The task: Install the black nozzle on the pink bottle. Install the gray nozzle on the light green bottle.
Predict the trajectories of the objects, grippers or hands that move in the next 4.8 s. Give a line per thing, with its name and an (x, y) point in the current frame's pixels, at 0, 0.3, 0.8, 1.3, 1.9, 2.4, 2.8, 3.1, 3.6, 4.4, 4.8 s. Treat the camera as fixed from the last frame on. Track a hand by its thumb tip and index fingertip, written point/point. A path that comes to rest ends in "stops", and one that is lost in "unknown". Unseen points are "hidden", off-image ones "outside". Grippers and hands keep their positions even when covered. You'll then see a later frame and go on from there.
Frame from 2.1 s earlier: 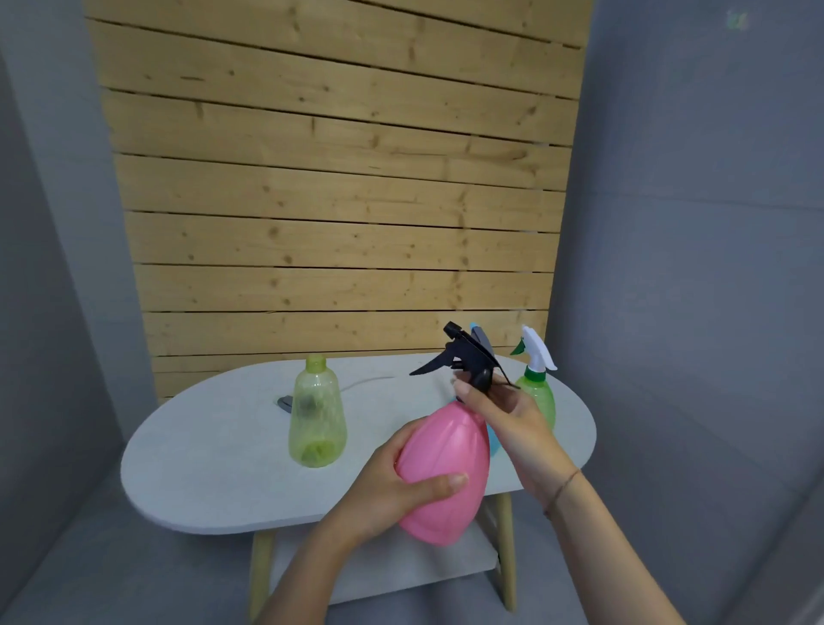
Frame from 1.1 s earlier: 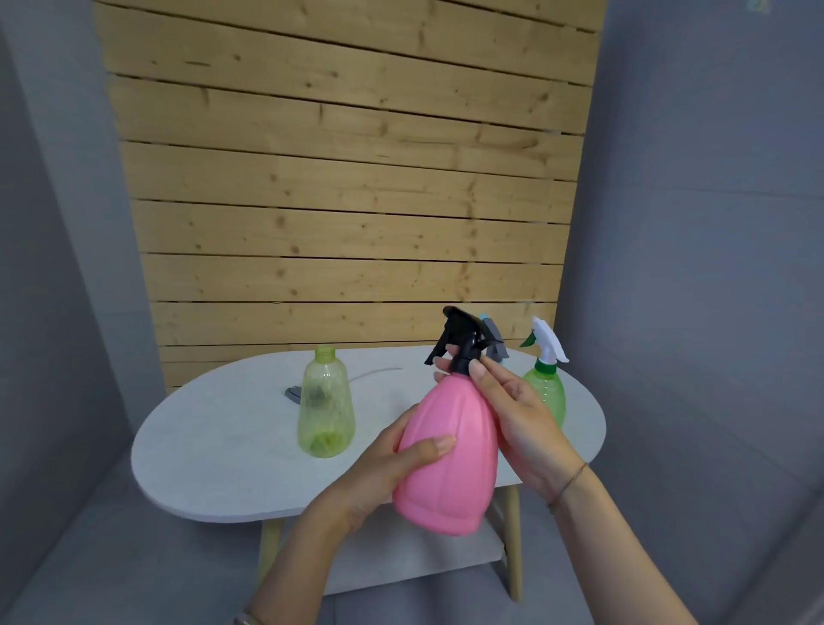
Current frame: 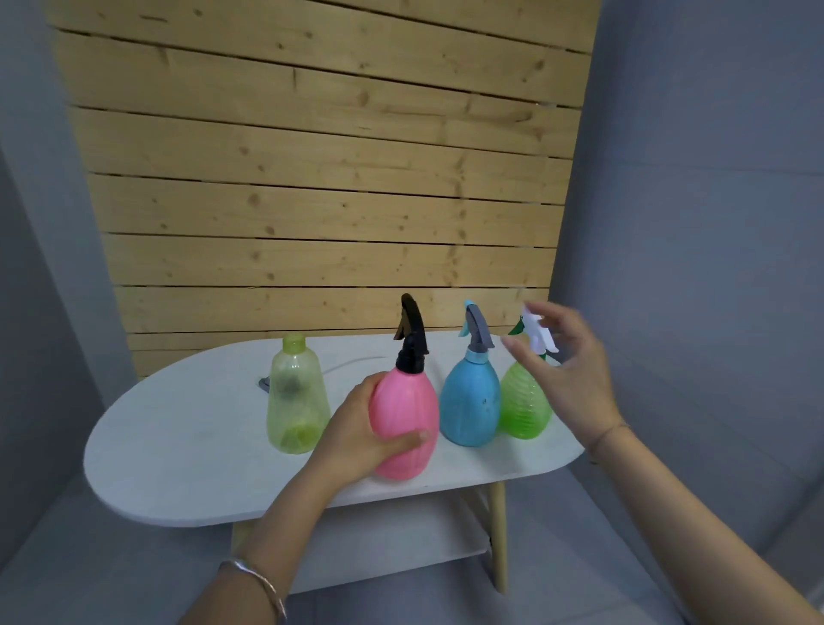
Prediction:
pink bottle: (404, 424) (406, 419) (415, 409) (405, 406) stops
light green translucent bottle: (297, 398) (297, 398) (297, 398) (297, 398) (299, 394) (172, 399) (162, 396) (163, 393) (228, 401) (302, 396) (308, 406)
gray spray nozzle with tube: (266, 384) (266, 384) (266, 384) (266, 384) (266, 384) (266, 384) (274, 384) (271, 377) (278, 121) (279, 147) (289, 304)
left hand: (428, 433)/(395, 370) (425, 427)/(391, 373) (430, 418)/(395, 363) (422, 389)/(365, 329) (327, 402)/(271, 362) (199, 402)/(156, 363) (188, 398)/(147, 365) (191, 395)/(149, 360) (265, 404)/(215, 359) (338, 402)/(290, 347) (339, 410)/(300, 366)
right hand: (502, 339)/(521, 303) (523, 387)/(594, 343) (493, 412)/(543, 365) (512, 378)/(581, 330) (338, 355)/(359, 305) (273, 387)/(294, 358) (293, 391)/(291, 376) (290, 385)/(287, 380) (291, 158)/(304, 155) (301, 192)/(309, 186) (303, 337)/(295, 320)

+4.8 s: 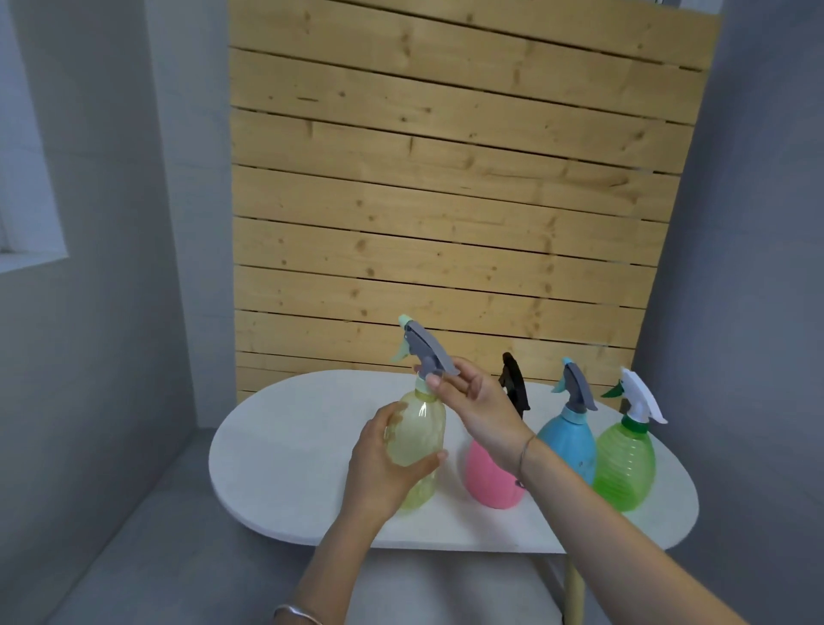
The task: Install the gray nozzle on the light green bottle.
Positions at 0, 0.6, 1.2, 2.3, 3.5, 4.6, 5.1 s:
light green translucent bottle: (415, 445) (400, 460) stops
gray spray nozzle with tube: (426, 352) (408, 370) stops
left hand: (445, 453)/(408, 405) (422, 444)/(382, 388) (424, 366)/(419, 367) (426, 368)/(415, 368) (426, 369)/(413, 370) (423, 369)/(412, 371) (422, 458)/(369, 381)
right hand: (424, 381)/(416, 364) (410, 396)/(400, 375) (404, 407)/(404, 386) (412, 409)/(409, 395) (406, 405)/(412, 388) (395, 403)/(407, 379) (408, 408)/(405, 384)

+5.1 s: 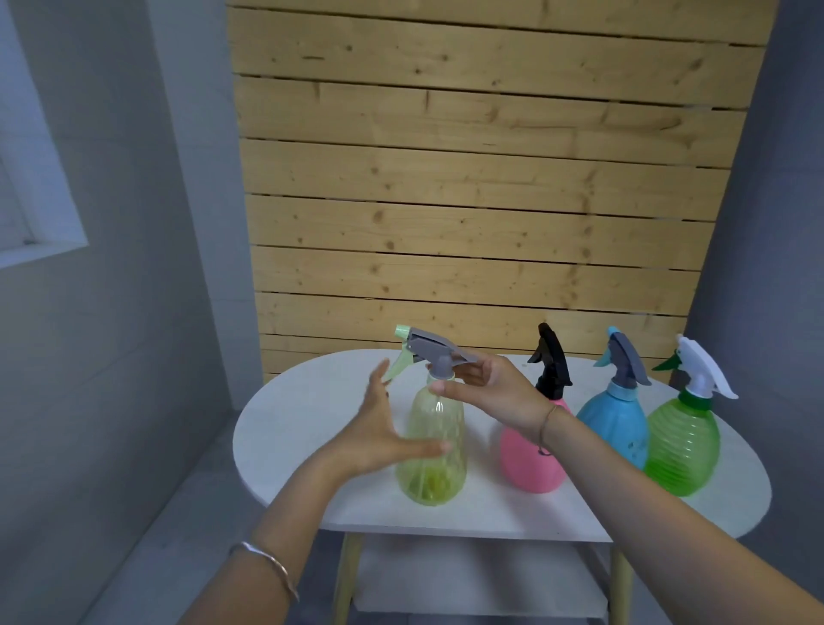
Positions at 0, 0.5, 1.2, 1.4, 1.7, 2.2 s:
pink bottle: (533, 451) (533, 451) (533, 451) (533, 451) (545, 444) (548, 442)
light green translucent bottle: (433, 443) (436, 442) (455, 430) (462, 424) (469, 425) (473, 425)
gray spray nozzle with tube: (433, 350) (437, 346) (459, 337) (468, 334) (474, 334) (475, 334)
left hand: (450, 441)/(390, 359) (463, 474)/(428, 424) (475, 460)/(433, 408) (476, 451)/(448, 400) (485, 451)/(456, 402) (491, 454)/(463, 404)
right hand: (432, 387)/(429, 361) (430, 387)/(429, 368) (523, 395)/(562, 349) (532, 441)/(579, 378) (518, 446)/(549, 381) (515, 449)/(552, 388)

